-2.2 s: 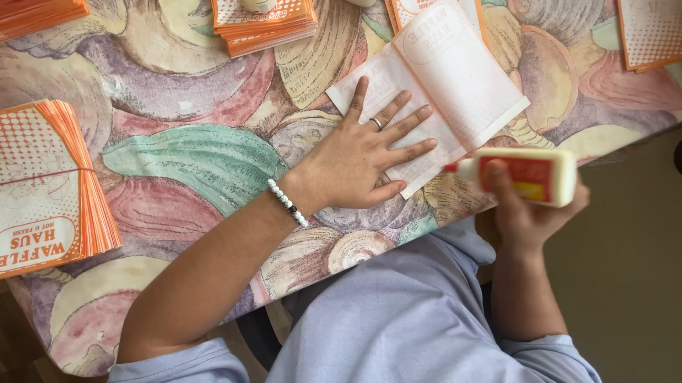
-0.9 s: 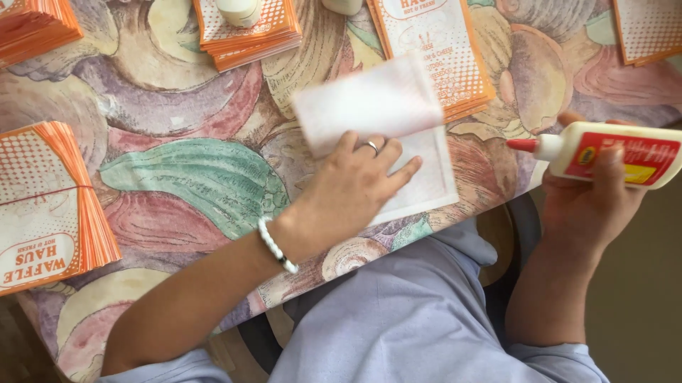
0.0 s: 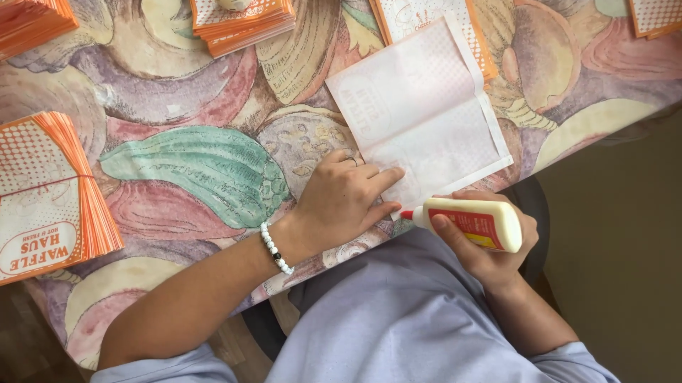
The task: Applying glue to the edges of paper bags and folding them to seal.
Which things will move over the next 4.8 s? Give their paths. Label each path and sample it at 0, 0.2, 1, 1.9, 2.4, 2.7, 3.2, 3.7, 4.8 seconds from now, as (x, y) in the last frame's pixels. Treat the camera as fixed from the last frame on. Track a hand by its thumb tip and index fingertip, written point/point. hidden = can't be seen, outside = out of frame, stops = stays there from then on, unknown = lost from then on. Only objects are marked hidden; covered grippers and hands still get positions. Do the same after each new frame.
white glue bottle with red nozzle: (471, 222) (482, 220) (511, 213) (546, 195) (589, 185) (581, 188) (586, 186) (633, 148) (571, 89)
orange and white Waffle Haus paper bag: (420, 120) (418, 121) (417, 120) (415, 121) (416, 120) (415, 119) (416, 120) (414, 118) (417, 136)
left hand: (402, 205)/(403, 170) (398, 205)/(403, 172) (396, 208)/(397, 176) (395, 209)/(397, 175) (395, 209)/(398, 176) (395, 209)/(397, 176) (395, 208)/(398, 174) (407, 198)/(388, 161) (371, 150)/(345, 65)
right hand: (440, 224)/(463, 197) (453, 220)/(480, 196) (483, 194)/(507, 192) (524, 175)/(554, 179) (567, 168)/(633, 188) (561, 172)/(626, 194) (568, 167)/(628, 191) (645, 140)/(629, 124) (474, 116)/(530, 37)

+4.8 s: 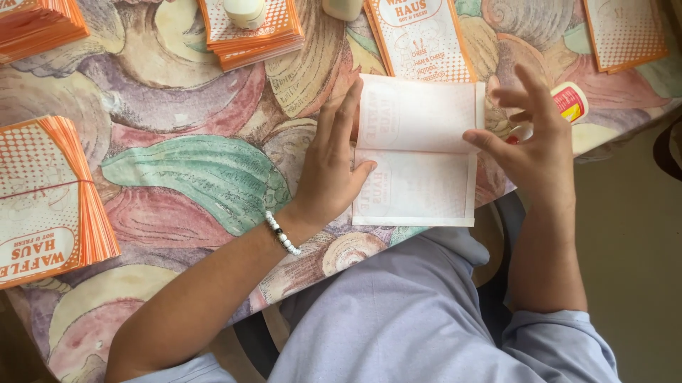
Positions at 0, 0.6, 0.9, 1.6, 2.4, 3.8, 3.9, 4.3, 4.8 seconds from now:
orange and white Waffle Haus paper bag: (417, 151) (423, 183) (410, 224) (435, 153) (429, 163) (424, 151) (427, 149) (422, 162) (422, 158)
left hand: (372, 163)/(355, 84) (366, 201)/(389, 119) (396, 168)/(400, 176) (381, 158)/(381, 141) (404, 160)/(411, 144) (360, 119)/(355, 115) (361, 120)/(356, 116) (357, 124)/(359, 119) (368, 139)/(368, 130)
right hand: (468, 134)/(517, 67) (476, 187)/(457, 170) (458, 199)/(436, 213) (470, 128)/(560, 40) (452, 149)/(573, 58) (486, 149)/(544, 80) (490, 147)/(552, 78) (504, 137)/(565, 74) (453, 152)/(488, 85)

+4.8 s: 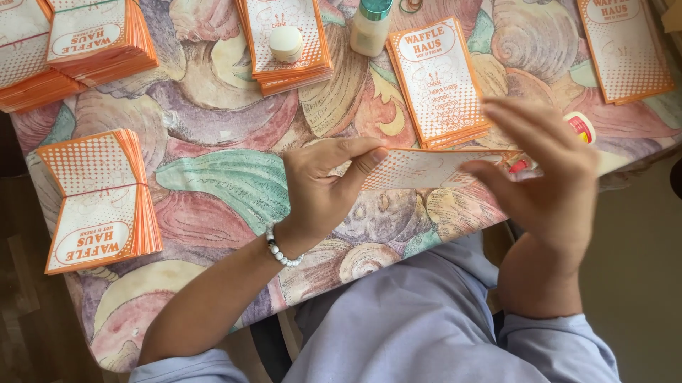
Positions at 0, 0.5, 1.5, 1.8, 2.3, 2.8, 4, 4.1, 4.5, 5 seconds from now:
white glue bottle with red nozzle: (563, 136) (563, 136) (563, 136) (563, 136) (563, 136) (563, 136) (563, 136) (563, 136) (563, 136) (549, 133)
orange and white Waffle Haus paper bag: (428, 168) (406, 167) (430, 137) (484, 94) (610, 48) (610, 55) stops
orange and white Waffle Haus paper bag: (438, 81) (438, 81) (438, 81) (438, 81) (438, 81) (438, 81) (438, 119) (435, 117) (428, 123) (433, 138)
left hand: (382, 152)/(383, 144) (373, 143)/(373, 136) (340, 120)/(336, 108) (397, 119)/(397, 108) (406, 142)/(417, 121) (431, 177)/(434, 138) (400, 144)/(426, 125) (413, 162)/(430, 138) (398, 181)/(416, 156) (397, 199)/(421, 175)
right hand: (457, 166)/(486, 109) (458, 158)/(466, 153) (572, 152)/(560, 161) (449, 157)/(470, 114) (635, 59)/(660, 22) (588, 51)/(613, 36) (398, 210)/(416, 173) (440, 189)/(440, 156) (517, 149)/(523, 134) (532, 145)/(540, 138)

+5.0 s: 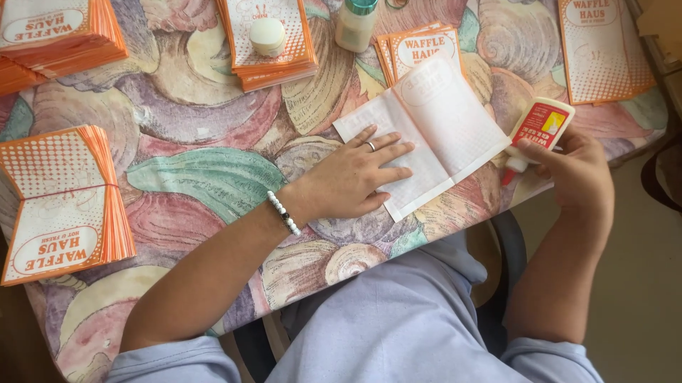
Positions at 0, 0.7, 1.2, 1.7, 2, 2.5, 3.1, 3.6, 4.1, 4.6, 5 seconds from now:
white glue bottle with red nozzle: (536, 132) (462, 220) (495, 194) (486, 205) (461, 216) (496, 199) (494, 200) (503, 199) (526, 194) (527, 193) (589, 192)
orange and white Waffle Haus paper bag: (423, 136) (422, 135) (418, 133) (415, 132) (414, 132) (415, 131) (416, 130) (419, 130) (422, 131) (427, 133) (393, 151)
left hand: (386, 198)/(410, 174) (394, 207)/(411, 178) (395, 210)/(414, 177) (396, 209)/(415, 176) (393, 210)/(413, 177) (394, 210)/(414, 175) (395, 210)/(414, 177) (395, 209)/(413, 176) (399, 213)/(417, 177) (401, 200)/(419, 179) (428, 217)/(421, 182)
right hand: (519, 144)/(526, 137) (433, 223)/(451, 200) (475, 177)/(485, 182) (464, 188)/(476, 194) (436, 199)/(447, 198) (480, 186)/(531, 206) (480, 181)/(507, 170) (490, 182)/(557, 168) (517, 177)/(534, 178) (512, 175)/(527, 174) (594, 184)/(593, 173)

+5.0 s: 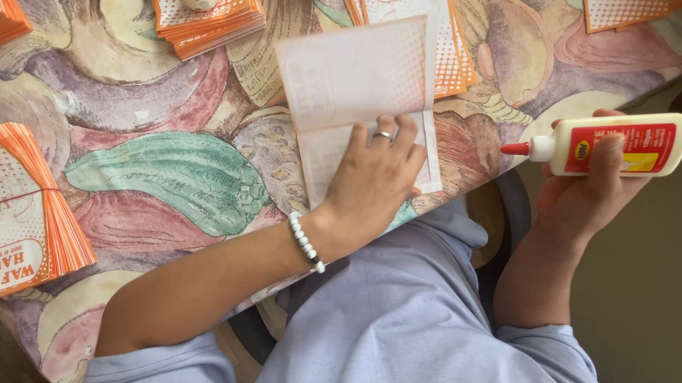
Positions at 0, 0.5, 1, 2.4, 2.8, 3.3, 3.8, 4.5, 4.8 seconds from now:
white glue bottle with red nozzle: (605, 147) (564, 175) (429, 221) (442, 219) (451, 215) (453, 211) (509, 186) (536, 166) (550, 148)
left hand: (415, 189)/(405, 150) (383, 207)/(405, 169) (385, 194)/(409, 158) (362, 212)/(390, 172) stops
right hand: (612, 137)/(610, 121) (548, 161)/(567, 150) (407, 209)/(423, 195) (428, 198)/(450, 193) (435, 196)/(460, 192) (440, 194)/(457, 182) (496, 162)/(521, 160) (529, 148)/(574, 140) (547, 129)/(554, 123)

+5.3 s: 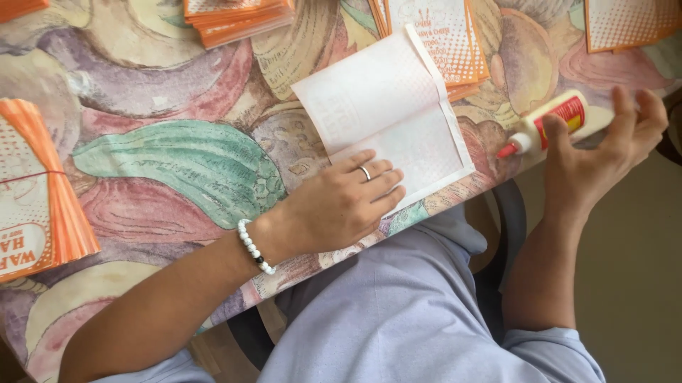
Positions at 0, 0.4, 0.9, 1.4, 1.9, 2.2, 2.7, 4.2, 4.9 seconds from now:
orange and white Waffle Haus paper bag: (384, 124) (393, 130) (419, 153) (447, 198) (452, 188) (457, 139) (442, 146) (404, 122) (425, 123)
left hand: (387, 222)/(401, 193) (383, 212)/(400, 196) (410, 239)/(421, 237) (235, 74)/(289, 138) (423, 176)/(406, 188) (402, 151)/(402, 136) (397, 142)/(396, 121) (324, 92)/(322, 77) (356, 80)/(354, 89)
right hand: (555, 118)/(613, 90) (427, 125)/(458, 79) (430, 134)/(456, 137) (462, 198)/(493, 204) (521, 174)/(600, 36) (483, 158)/(572, 36) (464, 146)/(572, 53) (422, 142)/(467, 62) (470, 123)/(532, 62)

